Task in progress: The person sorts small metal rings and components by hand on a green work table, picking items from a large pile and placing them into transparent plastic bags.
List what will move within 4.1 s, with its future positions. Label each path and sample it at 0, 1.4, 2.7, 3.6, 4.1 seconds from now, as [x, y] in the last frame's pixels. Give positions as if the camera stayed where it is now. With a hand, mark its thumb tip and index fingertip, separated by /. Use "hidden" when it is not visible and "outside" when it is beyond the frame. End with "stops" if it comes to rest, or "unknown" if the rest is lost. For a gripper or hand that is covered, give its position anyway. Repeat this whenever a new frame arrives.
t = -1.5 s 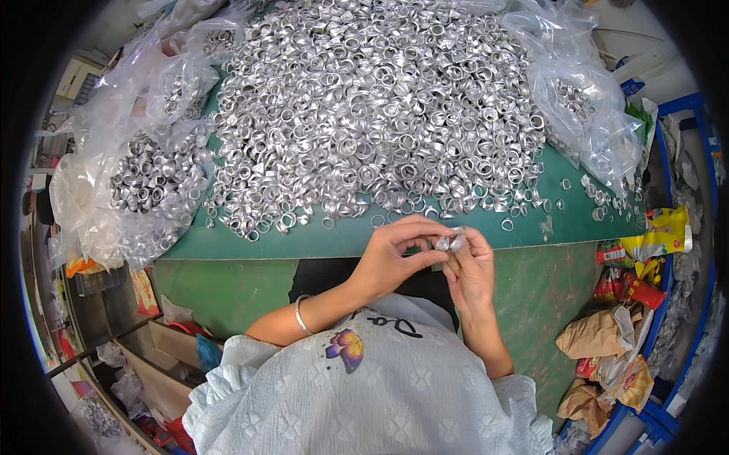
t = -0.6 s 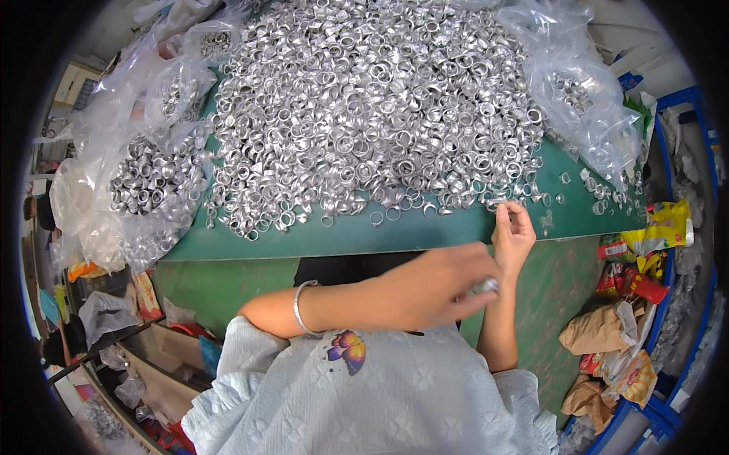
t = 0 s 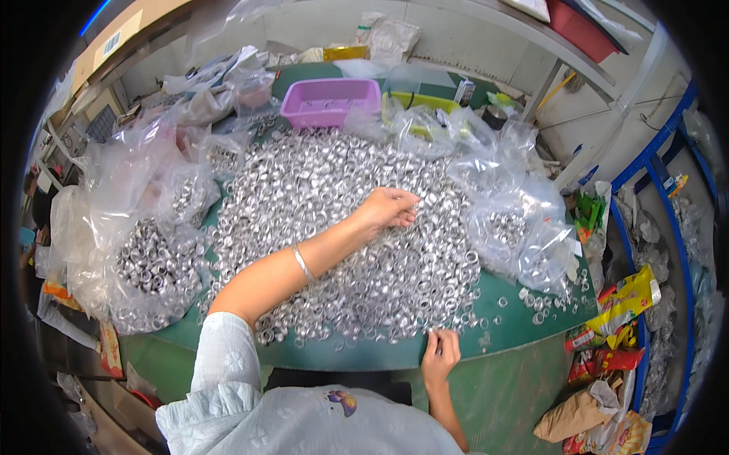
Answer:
handful of silver rings: hidden [381, 335] [398, 351] [388, 336] [389, 353]
silver ring: hidden hidden hidden [437, 328] [412, 351]
left hand: [417, 199]/[419, 202] [387, 339]/[394, 330] [407, 356]/[418, 345] [402, 346]/[408, 331] [409, 361]/[416, 340]
right hand: [435, 332]/[438, 334] [440, 342]/[442, 338] [415, 348]/[411, 346] [442, 328]/[434, 322] [421, 345]/[402, 348]

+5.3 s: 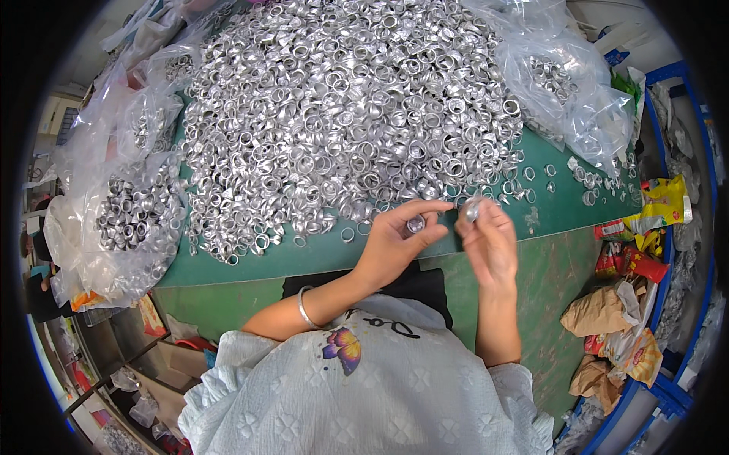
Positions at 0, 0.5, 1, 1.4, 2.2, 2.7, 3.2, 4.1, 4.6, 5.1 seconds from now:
handful of silver rings: [416, 224] [415, 233] [405, 243] [425, 233] [421, 222] [419, 215] [422, 200] [427, 173] hidden hidden
small bunch of silver rings: hidden hidden hidden hidden hidden hidden hidden hidden [458, 207] [485, 203]
silver ring: [472, 212] [431, 224] hidden hidden hidden hidden hidden hidden hidden hidden
silver ring: hidden hidden hidden hidden [458, 145] [450, 199] hidden hidden hidden hidden
left hand: [443, 234]/[448, 208] [442, 237]/[444, 219] [423, 212]/[433, 231] [448, 223]/[458, 217] [424, 220]/[438, 212] [443, 217]/[448, 187] [416, 203]/[419, 183] [431, 183]/[435, 161] [429, 206]/[431, 173] [393, 193]/[400, 160]
right hand: [483, 205]/[473, 202] [461, 215]/[453, 209] [499, 183]/[508, 175] [456, 209]/[428, 198] [465, 145]/[472, 143] [465, 192]/[453, 195] [451, 174]/[454, 170] [445, 169]/[447, 163] [440, 193]/[434, 187] [497, 172]/[486, 180]

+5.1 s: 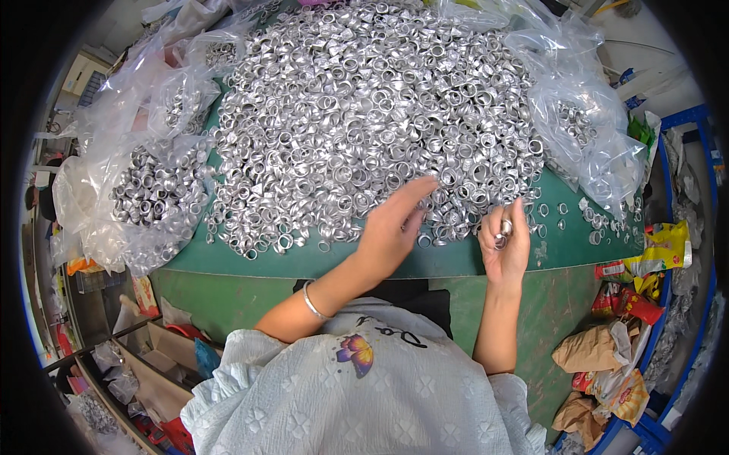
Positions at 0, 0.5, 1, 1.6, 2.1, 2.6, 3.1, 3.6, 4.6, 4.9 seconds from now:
small bunch of silver rings: [502, 232] [486, 234] [466, 235] [448, 244] [450, 250] [452, 257] [448, 251] [444, 245] [396, 217] [401, 256]
left hand: [420, 213]/[433, 184] [404, 194]/[414, 174] [432, 227]/[441, 210] [436, 242]/[451, 224] [441, 245]/[448, 213] [444, 238]/[442, 206] [456, 250]/[457, 213] [411, 270]/[428, 255] [338, 187]/[335, 166] [373, 231]/[376, 209]
right hand: [516, 205]/[506, 212] [451, 182]/[458, 182] [457, 225]/[450, 222] [456, 210]/[436, 218] [452, 233]/[435, 236] [461, 228]/[445, 220] [449, 251]/[436, 228] [445, 236]/[424, 237] [386, 185]/[379, 184] [398, 222]/[389, 215]

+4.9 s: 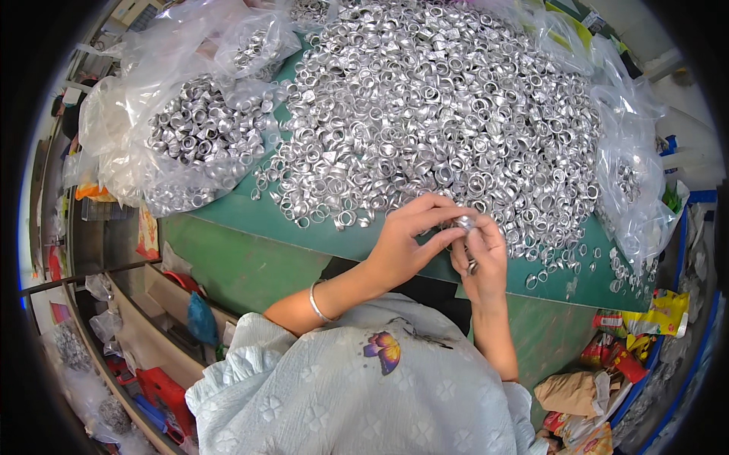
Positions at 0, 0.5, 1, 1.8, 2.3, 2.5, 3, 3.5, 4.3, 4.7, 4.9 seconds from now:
small bunch of silver rings: [470, 262] [501, 260] [505, 249] [481, 266] [514, 282] [510, 285] [470, 265] [483, 284] [483, 290] [549, 265] [553, 255]
silver ring: hidden hidden hidden hidden [453, 247] [452, 245] [456, 242] [484, 259] hidden hidden hidden
left hand: [452, 231]/[461, 211] [441, 237]/[444, 227] [436, 220]/[435, 211] [453, 246]/[461, 242] [447, 257]/[453, 241] [443, 251]/[453, 233] [443, 243]/[449, 231] [457, 244]/[471, 256] [463, 250]/[474, 261] [477, 250]/[491, 244] [490, 227]/[501, 219]
right hand: [476, 228]/[468, 220] [480, 248]/[481, 239] [485, 233]/[487, 232] [458, 257]/[461, 234] [533, 256]/[515, 273] [522, 254]/[505, 271] [458, 250]/[464, 248] [490, 257]/[476, 261] [475, 271]/[480, 264] [557, 241]/[553, 237] [539, 236]/[549, 229]

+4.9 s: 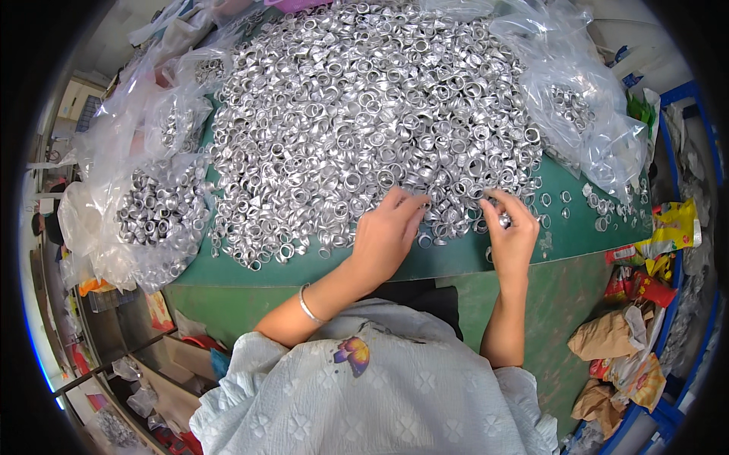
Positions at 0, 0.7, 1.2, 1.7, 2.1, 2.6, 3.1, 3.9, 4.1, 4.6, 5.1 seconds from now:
handful of silver rings: [400, 260] [401, 267] [402, 272] [395, 251] [389, 234] [383, 246] [387, 248] [378, 241] [376, 239] [370, 233] [396, 265]
small bunch of silver rings: [505, 220] [458, 240] [441, 266] [449, 212] [452, 252] [470, 244] [449, 278] [470, 250] [484, 252] [502, 244] [482, 257]
silver ring: hidden hidden hidden hidden [435, 222] [414, 241] [416, 248] hidden hidden hidden hidden
left hand: [421, 215]/[431, 203] [424, 239]/[433, 239] [415, 222]/[428, 240] [409, 212]/[409, 205] [423, 238]/[422, 202] [419, 259]/[420, 234] [421, 267]/[420, 240] [426, 219]/[420, 202] [428, 215]/[418, 195] [394, 211]/[406, 207] [415, 237]/[427, 249]
right hand: [482, 204]/[491, 193] [437, 246]/[438, 223] [419, 262]/[428, 238] [436, 199]/[441, 191] [435, 217]/[431, 216] [443, 235]/[437, 230] [436, 247]/[421, 246] [475, 223]/[459, 215] [493, 225]/[483, 224] [483, 230]/[480, 233] [444, 218]/[452, 210]

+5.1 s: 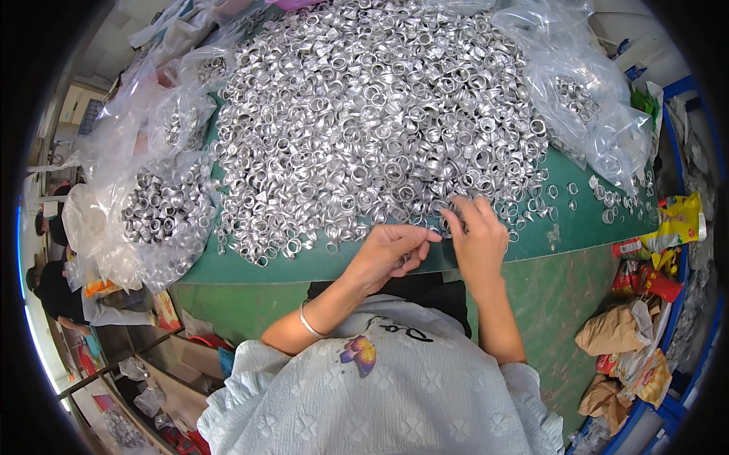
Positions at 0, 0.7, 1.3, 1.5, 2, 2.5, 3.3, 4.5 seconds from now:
handful of silver rings: [404, 258] [411, 247] [414, 249] [430, 250] hidden hidden hidden [428, 206]
small bunch of silver rings: [491, 249] [460, 269] [527, 196] [526, 195] [524, 192] [521, 188] [497, 252] hidden
left hand: [423, 229]/[435, 242] [445, 258]/[451, 226] [425, 215]/[442, 238] [451, 226]/[463, 218] [463, 202]/[472, 187] [479, 204]/[483, 189] [478, 224]/[480, 217] [455, 203]/[459, 178]
right hand: [451, 210]/[459, 202] [453, 234]/[436, 236] [507, 179]/[512, 173] [504, 154]/[514, 152] [512, 189]/[519, 190] [502, 173]/[509, 164] [503, 213]/[489, 214] [474, 175]/[471, 178]

